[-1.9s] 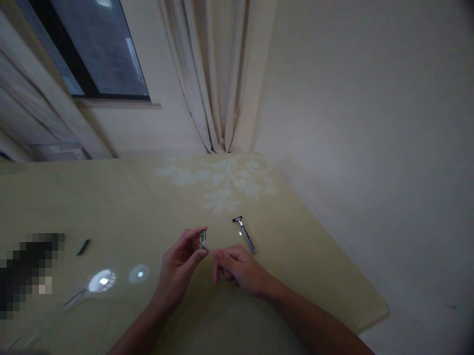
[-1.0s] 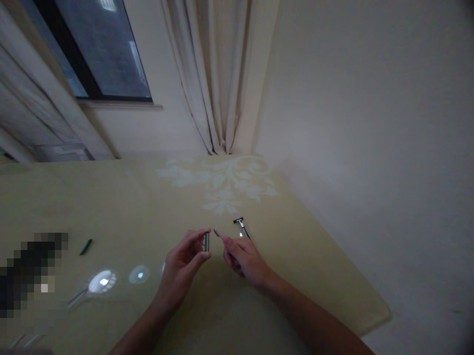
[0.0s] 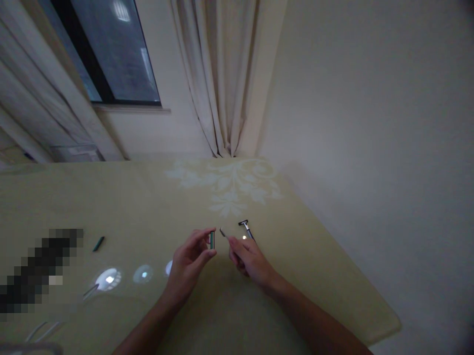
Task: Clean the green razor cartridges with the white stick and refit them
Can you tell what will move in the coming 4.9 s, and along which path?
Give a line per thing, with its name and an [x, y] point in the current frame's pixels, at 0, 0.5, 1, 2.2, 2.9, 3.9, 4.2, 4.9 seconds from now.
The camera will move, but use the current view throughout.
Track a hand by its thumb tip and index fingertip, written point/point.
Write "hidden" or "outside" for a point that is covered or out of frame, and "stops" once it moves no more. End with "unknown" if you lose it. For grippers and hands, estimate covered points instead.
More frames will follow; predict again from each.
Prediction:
small white cleaning stick with dark bristles: [225, 236] [217, 248] [223, 240] [220, 248] [223, 245] [224, 242] [224, 246] [227, 241]
right hand: [229, 236]/[235, 265] [223, 245]/[231, 274] [226, 239]/[231, 268] [226, 245]/[233, 275] [227, 244]/[236, 273] [228, 243]/[235, 271] [229, 245]/[235, 275] [231, 241]/[236, 271]

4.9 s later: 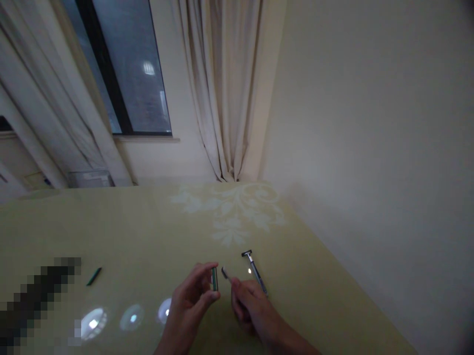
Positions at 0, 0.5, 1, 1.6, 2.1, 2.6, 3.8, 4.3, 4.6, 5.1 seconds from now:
small white cleaning stick with dark bristles: [228, 277] [225, 281] [223, 283] [224, 283] [226, 276] [222, 288] [229, 273] [223, 279] [224, 279] [226, 275]

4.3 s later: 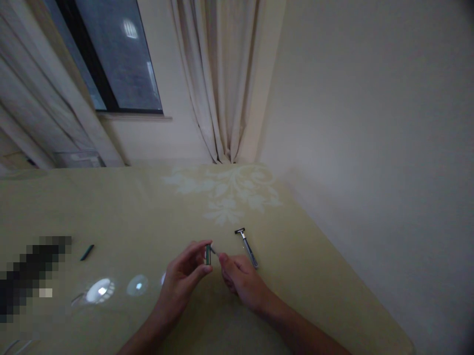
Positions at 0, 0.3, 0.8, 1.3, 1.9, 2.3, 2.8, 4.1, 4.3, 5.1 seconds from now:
small white cleaning stick with dark bristles: [216, 253] [217, 253] [220, 250] [217, 253] [215, 257] [214, 262] [217, 251] [213, 263] [218, 251] [217, 255]

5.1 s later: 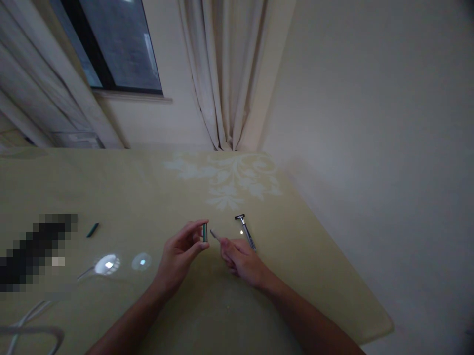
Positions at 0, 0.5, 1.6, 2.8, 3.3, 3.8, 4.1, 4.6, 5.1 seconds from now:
small white cleaning stick with dark bristles: [217, 238] [213, 241] [217, 235] [214, 242] [215, 235] [211, 246] [216, 241] [216, 241] [221, 231]

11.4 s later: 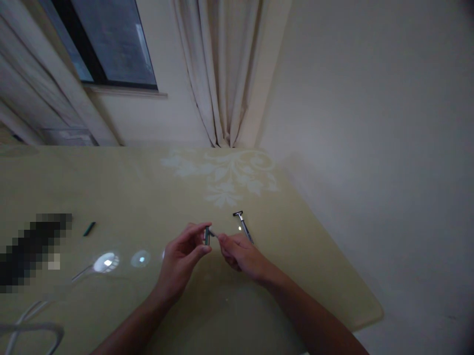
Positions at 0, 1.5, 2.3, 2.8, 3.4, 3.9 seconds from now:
small white cleaning stick with dark bristles: [216, 236] [214, 241] [213, 242] [218, 234] [218, 232] [248, 199]
right hand: [220, 234]/[231, 257] [220, 236]/[230, 260] [218, 237]/[229, 261] [221, 233]/[232, 258] [222, 231]/[232, 255] [252, 202]/[244, 218]

